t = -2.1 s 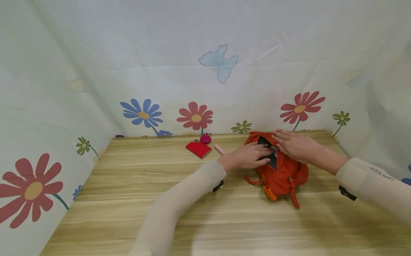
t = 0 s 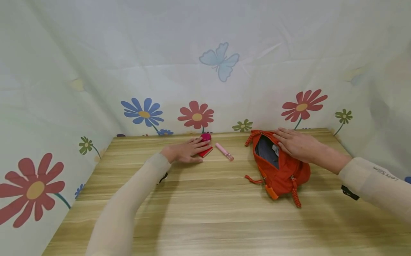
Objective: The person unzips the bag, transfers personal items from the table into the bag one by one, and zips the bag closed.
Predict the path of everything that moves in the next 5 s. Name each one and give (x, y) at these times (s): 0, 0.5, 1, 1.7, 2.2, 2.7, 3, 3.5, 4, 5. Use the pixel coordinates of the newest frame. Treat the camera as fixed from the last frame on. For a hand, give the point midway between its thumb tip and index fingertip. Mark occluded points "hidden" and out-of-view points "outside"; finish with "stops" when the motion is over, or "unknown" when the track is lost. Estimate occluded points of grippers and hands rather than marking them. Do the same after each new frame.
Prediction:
flat red card holder: (203, 151) (200, 157) (203, 156) (205, 153) (208, 150) (216, 149) (224, 151) (237, 150) (252, 152) (266, 152)
left hand: (203, 153) (198, 158) (196, 157) (195, 153) (199, 149) (206, 149) (214, 150) (228, 150) (240, 153) (255, 151)

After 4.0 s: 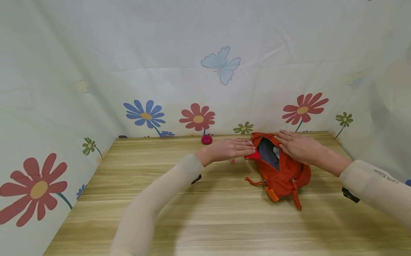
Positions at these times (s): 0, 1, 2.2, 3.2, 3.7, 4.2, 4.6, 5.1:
flat red card holder: (252, 154) (266, 155) (274, 153) (270, 148) stops
left hand: (240, 155) (256, 154) (261, 153) (257, 158) (257, 156) (219, 142) (207, 142) (209, 141)

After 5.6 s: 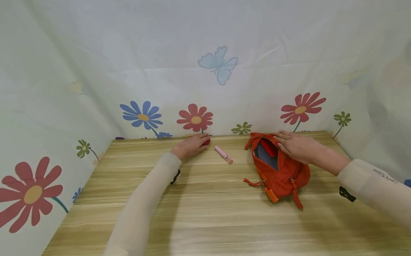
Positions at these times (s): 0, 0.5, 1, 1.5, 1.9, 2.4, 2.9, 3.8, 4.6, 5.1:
round magenta case: (206, 142) (205, 143) (202, 145) (207, 145) (218, 144) (225, 145) (234, 148) hidden hidden hidden
left hand: (205, 142) (203, 146) (198, 148) (204, 147) (214, 147) (222, 147) (228, 152) (248, 155) (259, 158) (262, 154)

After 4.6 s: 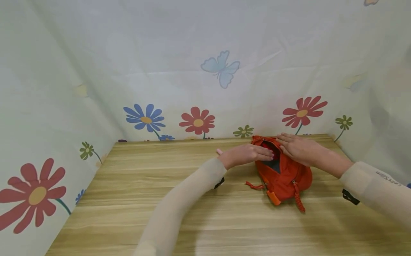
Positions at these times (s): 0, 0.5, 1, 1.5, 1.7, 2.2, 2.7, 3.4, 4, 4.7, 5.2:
pale pink cosmetic tube: (220, 152) (220, 152) (220, 152) (220, 152) (220, 152) (220, 152) (219, 163) (220, 167) (220, 166) (222, 161) (223, 159)
left hand: (261, 161) (264, 157) (257, 160) (260, 160) (252, 159) (223, 154) (226, 161) (225, 163) (221, 163) (224, 158) (227, 157)

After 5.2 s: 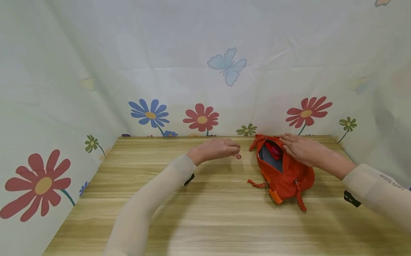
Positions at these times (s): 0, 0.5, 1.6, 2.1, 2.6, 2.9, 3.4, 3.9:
pale pink cosmetic tube: (238, 155) (244, 155) (271, 160) (274, 164) (276, 161) (274, 160) (278, 163) hidden
left hand: (231, 155) (239, 153) (260, 163) (256, 167) (261, 163) (255, 160) (265, 167) (254, 157)

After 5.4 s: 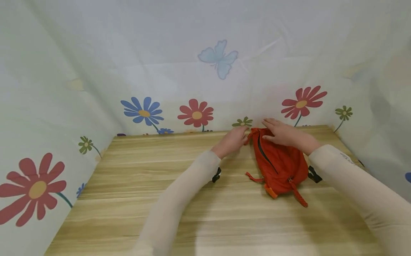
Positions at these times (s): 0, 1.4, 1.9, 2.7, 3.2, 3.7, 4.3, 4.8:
left hand: (244, 132) (249, 139) (248, 144) (246, 149) (248, 155) (252, 163) (252, 165) (262, 183)
right hand: (257, 131) (256, 135) (257, 134) (257, 134) (257, 134) (257, 134) (259, 144) unknown

